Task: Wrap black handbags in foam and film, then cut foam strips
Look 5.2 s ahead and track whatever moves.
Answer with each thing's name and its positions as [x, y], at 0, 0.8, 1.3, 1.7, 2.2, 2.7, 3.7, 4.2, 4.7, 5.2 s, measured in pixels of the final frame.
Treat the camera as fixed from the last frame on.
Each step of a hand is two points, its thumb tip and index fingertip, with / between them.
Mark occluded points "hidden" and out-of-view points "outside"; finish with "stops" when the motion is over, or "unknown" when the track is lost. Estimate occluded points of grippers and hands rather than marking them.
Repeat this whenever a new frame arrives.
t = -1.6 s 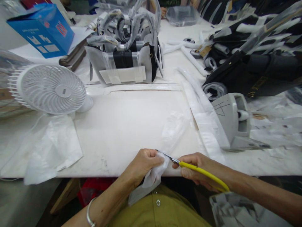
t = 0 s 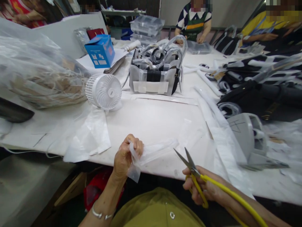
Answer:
yellow-handled scissors: hidden [197, 174] [192, 172] [191, 170] [187, 163] [173, 154] [161, 108] stops
short translucent white foam strips: [138, 158] [141, 155] [143, 157] [144, 158] [142, 158] [135, 158] [127, 160] [133, 180] [162, 175] [196, 169]
left hand: [133, 143]/[134, 149] [139, 143]/[139, 146] [141, 145]/[140, 149] [142, 148]/[141, 152] [141, 148]/[140, 152] [134, 149]/[135, 152] [118, 148]/[120, 154] [128, 183]/[127, 190] [182, 143]/[178, 139] [194, 138]/[196, 142]

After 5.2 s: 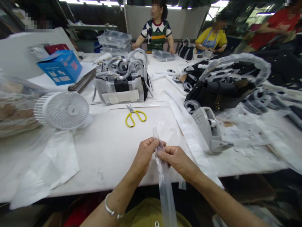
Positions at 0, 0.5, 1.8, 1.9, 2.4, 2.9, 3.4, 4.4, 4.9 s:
yellow-handled scissors: [134, 116] [131, 117] [162, 164] [159, 168] [151, 171] [149, 169] [145, 170] [125, 165] [117, 146]
short translucent white foam strips: [163, 170] [120, 170] [111, 187] [111, 191] [106, 198] [110, 194] [108, 200] [93, 202] [87, 204]
left hand: [160, 140]/[163, 144] [124, 141]/[124, 148] [121, 155]/[124, 158] [124, 157]/[126, 160] [119, 157]/[127, 164] [118, 155]/[125, 162] [118, 158]/[126, 168] [99, 159]/[108, 167] [108, 161]/[113, 172]
right hand: [157, 154]/[163, 163] [135, 119]/[136, 116] [151, 178]/[146, 154] [148, 180]/[143, 158] [137, 184]/[138, 169] [133, 182]/[137, 171] [130, 185]/[132, 173] [106, 182]/[110, 170] [114, 155]/[115, 139]

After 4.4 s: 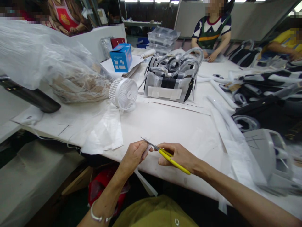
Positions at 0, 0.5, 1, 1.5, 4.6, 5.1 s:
yellow-handled scissors: [166, 156] [155, 136] [155, 141] stops
short translucent white foam strips: [141, 174] [133, 173] [185, 146] [197, 147] [168, 131] [168, 131]
left hand: [147, 142]/[151, 151] [157, 147]/[155, 157] [201, 127]/[199, 129] [204, 152]/[207, 144] unknown
right hand: [157, 163]/[155, 155] [156, 143]/[155, 129] [226, 172]/[234, 179] [204, 140]/[204, 149] outside unknown

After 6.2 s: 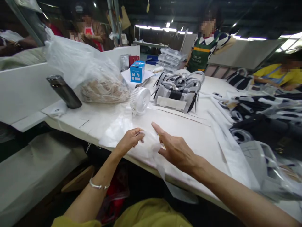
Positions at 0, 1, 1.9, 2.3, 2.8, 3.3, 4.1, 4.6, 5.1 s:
long translucent white foam strip: [153, 151] [149, 153] [150, 137] [152, 140] [149, 148] [148, 150] [145, 181] [150, 189] [133, 175]
left hand: [145, 135]/[145, 136] [146, 133]/[141, 135] [160, 139]/[160, 145] [138, 143]/[138, 145] [134, 152]/[132, 152] [129, 165]/[126, 166] [148, 145]/[144, 147] [144, 152]/[139, 156] [99, 168]/[99, 159]
right hand: [161, 147]/[152, 129] [148, 146]/[148, 141] [164, 143]/[162, 135] [185, 148]/[186, 147] [186, 144]/[191, 145] [192, 135]/[195, 135] [163, 166]/[159, 153] [168, 150]/[168, 150] [172, 147]/[172, 147]

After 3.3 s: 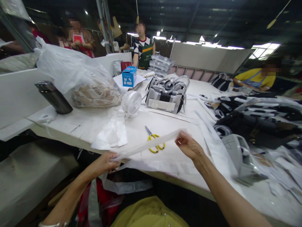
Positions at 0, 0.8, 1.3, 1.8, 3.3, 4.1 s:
long translucent white foam strip: [139, 149] [135, 174] [140, 182] [125, 171] [158, 150] [158, 147]
left hand: [121, 164]/[118, 166] [138, 142]/[135, 145] [135, 149]/[130, 154] [91, 169]/[92, 161] [161, 149]/[161, 150] [159, 152]/[159, 157]
right hand: [179, 132]/[182, 132] [150, 159]/[148, 149] [156, 146]/[157, 146] [160, 143]/[160, 143] [157, 144]/[156, 141] [176, 121]/[174, 122]

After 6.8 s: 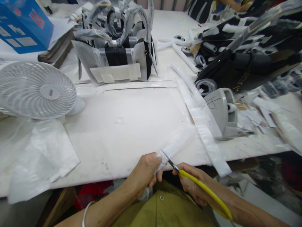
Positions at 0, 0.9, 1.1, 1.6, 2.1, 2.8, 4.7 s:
yellow-handled scissors: [194, 182] [198, 170] [195, 167] [205, 177] [179, 144] [196, 123] [225, 182]
long translucent white foam strip: [163, 158] [166, 160] [168, 159] [157, 157] [166, 160] [171, 157] [180, 159]
left hand: [165, 155]/[164, 166] [172, 152]/[171, 162] [173, 153]/[175, 166] [161, 150]/[159, 158] [173, 162]/[169, 164] [164, 170]/[166, 177] [184, 162]/[186, 172]
right hand: [181, 180]/[174, 177] [183, 168]/[181, 177] [182, 166]/[178, 173] [189, 177]/[180, 168] [170, 149]/[168, 136] [187, 128]/[186, 118] [215, 195]/[200, 183]

